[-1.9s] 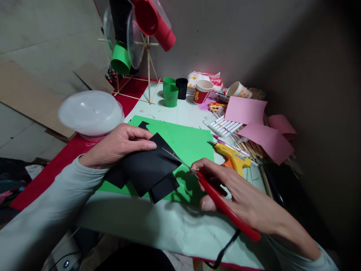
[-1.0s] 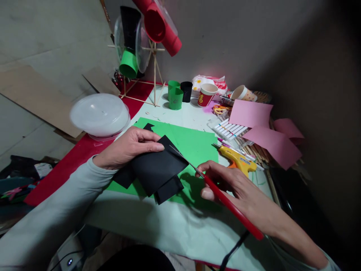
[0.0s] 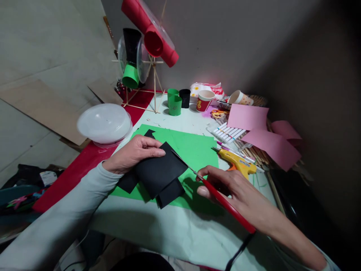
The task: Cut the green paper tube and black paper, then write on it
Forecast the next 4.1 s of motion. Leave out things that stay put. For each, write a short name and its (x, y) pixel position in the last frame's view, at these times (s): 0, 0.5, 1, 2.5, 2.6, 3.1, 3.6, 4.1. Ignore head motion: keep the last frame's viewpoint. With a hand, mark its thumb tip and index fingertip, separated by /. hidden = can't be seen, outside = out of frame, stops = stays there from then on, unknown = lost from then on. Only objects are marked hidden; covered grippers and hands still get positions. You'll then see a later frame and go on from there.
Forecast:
red-handled scissors: (208, 184) (206, 185) (204, 185) (204, 168) (207, 160) (212, 149) stops
black paper strip: (160, 170) (163, 176) (165, 178) (149, 144) (148, 143) (157, 146) (152, 139) (169, 153)
left hand: (169, 155)/(165, 154) (172, 159)/(170, 160) (173, 162)/(171, 163) (149, 127)/(143, 128) (148, 126)/(144, 126) (153, 129)/(156, 122) (145, 124)/(141, 127) (162, 139)/(163, 138)
right hand: (194, 186)/(198, 186) (193, 186)/(196, 186) (188, 189)/(199, 189) (204, 175)/(206, 168) (209, 169)/(210, 161) (184, 173)/(186, 170) (194, 167)/(183, 163) (200, 190)/(181, 173)

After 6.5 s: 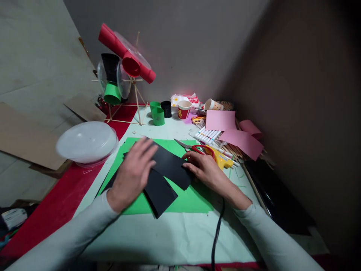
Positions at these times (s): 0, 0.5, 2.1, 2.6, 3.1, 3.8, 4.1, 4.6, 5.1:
white marker with magenta tip: hidden hidden hidden hidden hidden hidden hidden (223, 147) (215, 144)
left hand: (154, 163)/(158, 150) (169, 194)/(176, 171) (175, 156)/(175, 158) (174, 144)/(179, 145) (167, 164)/(170, 156) (161, 187)/(163, 165) (162, 185)/(164, 165) (163, 183)/(165, 163) (163, 178)/(168, 165)
right hand: (183, 164)/(182, 162) (173, 200)/(174, 174) unknown

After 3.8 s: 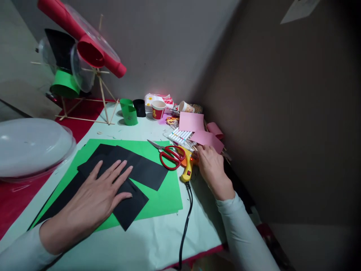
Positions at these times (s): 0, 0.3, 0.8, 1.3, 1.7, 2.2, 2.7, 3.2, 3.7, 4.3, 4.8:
black paper strip: (141, 168) (141, 168) (141, 168) (141, 168) (141, 168) (139, 163) (143, 167) (138, 162) (127, 185) (120, 182) (120, 182)
white marker with magenta tip: hidden hidden (192, 147) (184, 145) (163, 154) (167, 184) (172, 171) (178, 169) (159, 188) (143, 166) (145, 169)
left hand: (130, 193)/(133, 169) (132, 191)/(135, 169) (132, 189)/(136, 167) (131, 184)/(138, 169) (117, 163)/(121, 159) (125, 156)/(122, 141) (126, 154)/(127, 143) (126, 140)/(121, 138) (107, 180)/(107, 172) (98, 201)/(114, 194) (132, 228)/(125, 193)
right hand: (202, 154)/(197, 152) (201, 154)/(199, 155) (204, 150)/(206, 150) (205, 139)/(204, 142) (181, 143)/(179, 148) (153, 161)/(151, 165) (162, 150)/(162, 152) (164, 149)/(165, 150) (149, 163)/(151, 157) (137, 164)/(146, 163) (135, 165)/(139, 167)

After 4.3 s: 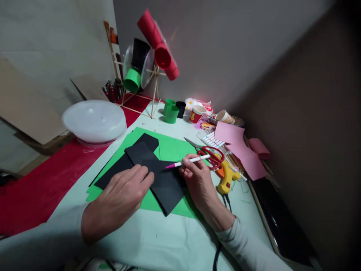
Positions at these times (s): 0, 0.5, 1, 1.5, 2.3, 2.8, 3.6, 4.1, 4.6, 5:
white marker with magenta tip: (188, 161) (189, 165) (191, 166) (192, 168) (214, 228) (236, 212) (181, 167) (177, 167) (174, 168) (174, 167)
left hand: (142, 180)/(151, 180) (163, 219)/(162, 182) (190, 231)/(183, 211) unknown
right hand: (184, 157)/(190, 159) (180, 157)/(183, 161) (179, 158)/(179, 161) (179, 160)/(182, 163) (209, 218)/(196, 201) (226, 205)/(213, 192) (167, 160)/(169, 165) (163, 161)/(166, 166) (161, 163)/(161, 165) (161, 163)/(162, 166)

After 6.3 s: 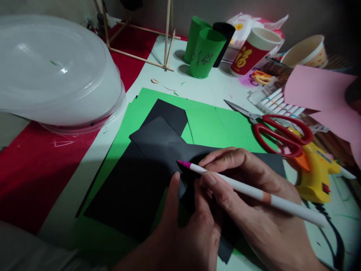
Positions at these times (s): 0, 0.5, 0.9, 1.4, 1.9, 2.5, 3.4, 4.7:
white marker with magenta tip: (249, 191) (249, 192) (247, 190) (247, 192) (249, 191) (251, 197) (260, 204) (263, 213)
left hand: (206, 228)/(214, 205) (206, 228)/(220, 202) (205, 237)/(216, 205) (211, 240)/(216, 206) (208, 237)/(221, 203) (207, 236)/(213, 207) (206, 240)/(217, 207) (205, 236)/(217, 206)
right hand: (202, 169)/(207, 177) (202, 171)/(207, 177) (202, 169)/(206, 176) (203, 172)/(207, 179) (203, 172)/(206, 176) (204, 174)/(210, 181) (208, 169)/(215, 182) (205, 180)/(215, 193)

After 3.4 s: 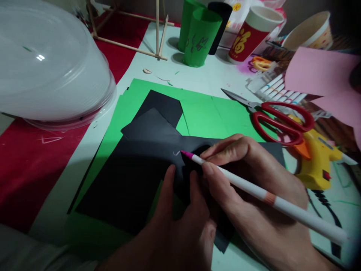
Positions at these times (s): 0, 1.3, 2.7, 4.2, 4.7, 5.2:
white marker with magenta tip: (257, 192) (260, 201) (248, 193) (245, 193) (258, 195) (258, 197)
left hand: (204, 231)/(215, 198) (202, 227)/(214, 198) (210, 240)/(208, 204) (207, 235)/(209, 203) (207, 235)/(213, 200) (211, 239)/(215, 197)
right hand: (203, 159)/(209, 172) (199, 170)/(210, 184) (197, 167)/(203, 173) (195, 170)/(202, 175) (199, 163)/(208, 176) (200, 166)/(211, 181)

